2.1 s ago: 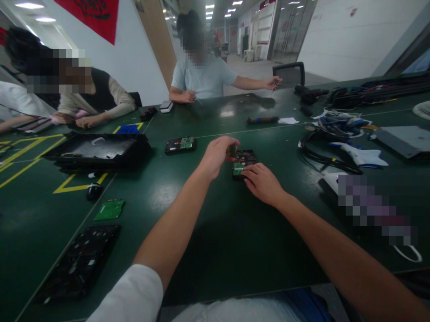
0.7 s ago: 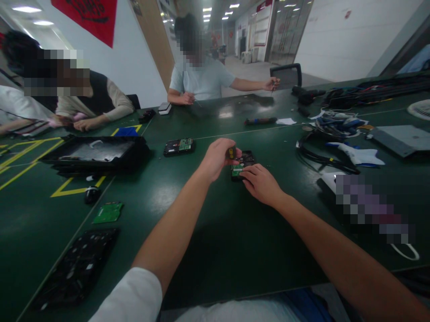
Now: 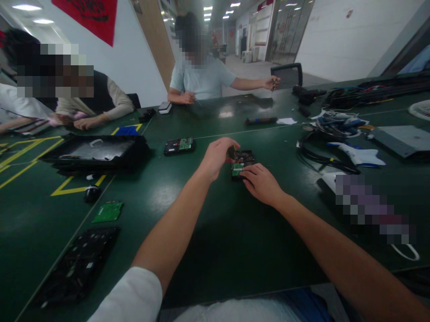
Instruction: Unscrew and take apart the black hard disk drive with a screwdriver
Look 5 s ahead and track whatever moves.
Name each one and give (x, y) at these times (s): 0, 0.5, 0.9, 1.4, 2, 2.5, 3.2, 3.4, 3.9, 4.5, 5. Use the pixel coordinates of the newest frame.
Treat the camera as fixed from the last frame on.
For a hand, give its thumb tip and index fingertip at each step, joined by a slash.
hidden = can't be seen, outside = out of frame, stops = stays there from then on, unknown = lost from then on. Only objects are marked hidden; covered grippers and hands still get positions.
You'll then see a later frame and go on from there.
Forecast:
black and yellow screwdriver: (232, 153) (230, 153) (231, 153) (232, 153) (230, 153) (232, 153) (232, 153) (233, 154) (231, 152) (234, 151) (233, 144)
left hand: (235, 142)/(238, 147) (234, 142)/(237, 148) (235, 141)/(235, 145) (234, 141)/(235, 145) (233, 141)/(235, 145) (235, 141)/(237, 146) (236, 141)/(238, 147) (236, 142)/(240, 147) (234, 141)/(238, 147) (235, 136)/(239, 141) (240, 142)/(240, 135)

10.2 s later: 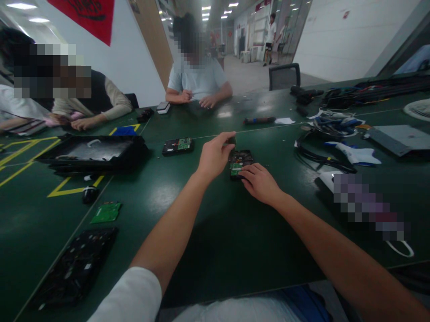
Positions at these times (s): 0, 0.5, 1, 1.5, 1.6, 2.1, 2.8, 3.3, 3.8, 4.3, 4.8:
black and yellow screwdriver: (232, 143) (227, 142) (235, 149) (230, 153) (229, 153) (227, 151) (225, 150) (226, 150) (230, 148) (227, 151) (224, 144)
left hand: (231, 145)/(237, 134) (237, 144)/(233, 139) (236, 142)/(241, 140) (234, 134)/(234, 144) (233, 132)/(231, 143) (237, 138)/(233, 146) (230, 136)/(230, 141) (228, 138)/(232, 141) (231, 139)/(233, 142) (230, 137)/(234, 146) (228, 139)/(232, 136)

